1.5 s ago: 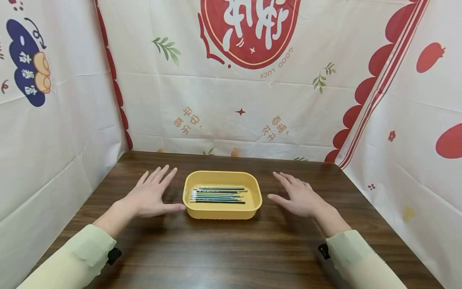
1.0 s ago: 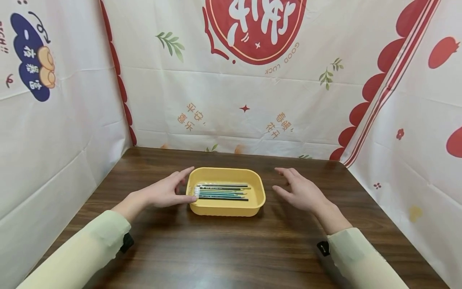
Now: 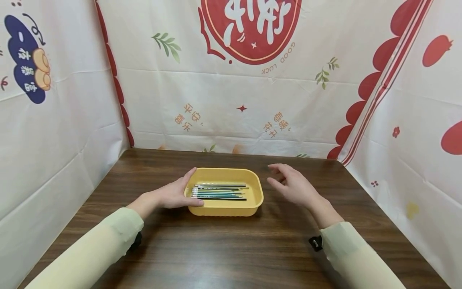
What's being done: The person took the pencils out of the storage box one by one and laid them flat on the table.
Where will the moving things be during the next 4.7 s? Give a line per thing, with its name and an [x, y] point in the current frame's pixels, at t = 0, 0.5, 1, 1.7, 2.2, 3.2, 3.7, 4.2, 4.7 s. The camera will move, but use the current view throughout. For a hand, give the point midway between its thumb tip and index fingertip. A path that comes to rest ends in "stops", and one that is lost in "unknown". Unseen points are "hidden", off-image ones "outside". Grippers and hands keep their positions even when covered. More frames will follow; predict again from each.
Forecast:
black pencil with white eraser: [220, 199] [220, 199] [220, 199] [217, 199] [217, 200] [221, 187] [232, 176] [264, 173] [282, 169]
right hand: [275, 174] [245, 174] [229, 185] [228, 199] [227, 201] [225, 190] [240, 177] [269, 173] [287, 169]

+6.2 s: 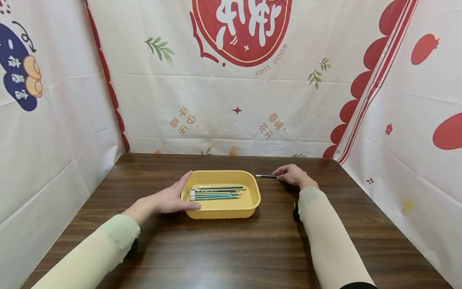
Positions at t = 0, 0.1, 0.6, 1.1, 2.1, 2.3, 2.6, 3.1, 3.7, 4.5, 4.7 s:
right hand: [283, 176] [283, 176] [283, 175] [284, 172] [262, 171] [253, 173] [242, 177] [226, 183] [223, 196] [224, 203] [224, 202]

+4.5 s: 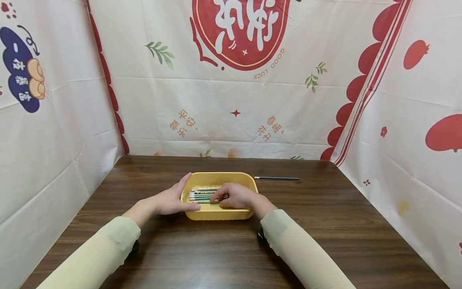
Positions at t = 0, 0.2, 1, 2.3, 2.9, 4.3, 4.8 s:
green pencil with white eraser: [211, 202] [211, 202] [213, 201] [220, 184] [250, 176] [277, 184] [275, 182]
right hand: [223, 204] [223, 203] [224, 201] [226, 185] [255, 176] [283, 184] [281, 182]

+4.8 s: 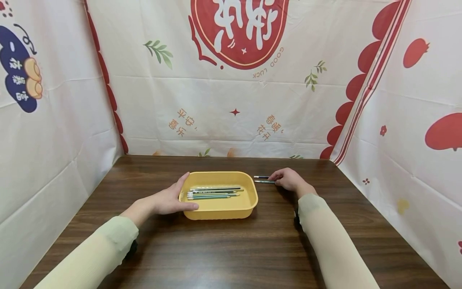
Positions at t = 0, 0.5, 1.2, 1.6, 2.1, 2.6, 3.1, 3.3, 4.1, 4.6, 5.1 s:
right hand: [280, 182] [280, 181] [280, 181] [278, 179] [271, 176] [258, 171] [240, 174] [236, 177] [222, 188] [220, 196] [221, 199]

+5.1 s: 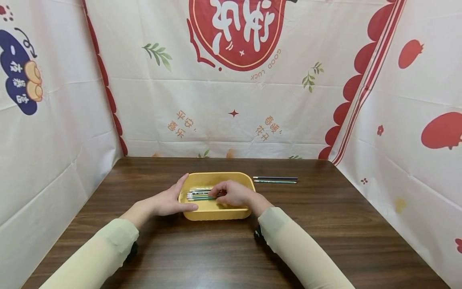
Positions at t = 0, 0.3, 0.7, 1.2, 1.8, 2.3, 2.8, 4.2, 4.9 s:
green pencil with white eraser: [209, 199] [210, 199] [209, 199] [209, 200] [210, 201] [210, 201] [213, 201] [217, 190] [227, 182]
right hand: [221, 200] [221, 201] [221, 201] [221, 202] [222, 202] [223, 202] [223, 202] [220, 192] [227, 182]

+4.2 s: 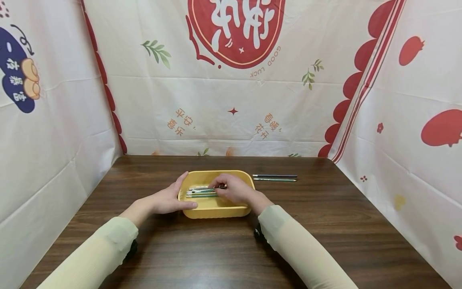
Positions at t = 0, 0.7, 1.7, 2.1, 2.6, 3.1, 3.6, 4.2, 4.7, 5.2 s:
green pencil with white eraser: [217, 188] [223, 182] [269, 174] [275, 181] [275, 185] [273, 184] stops
right hand: [220, 190] [227, 180] [273, 173] [278, 180] [278, 185] [276, 184] [276, 182] [268, 177] [251, 174] [234, 180]

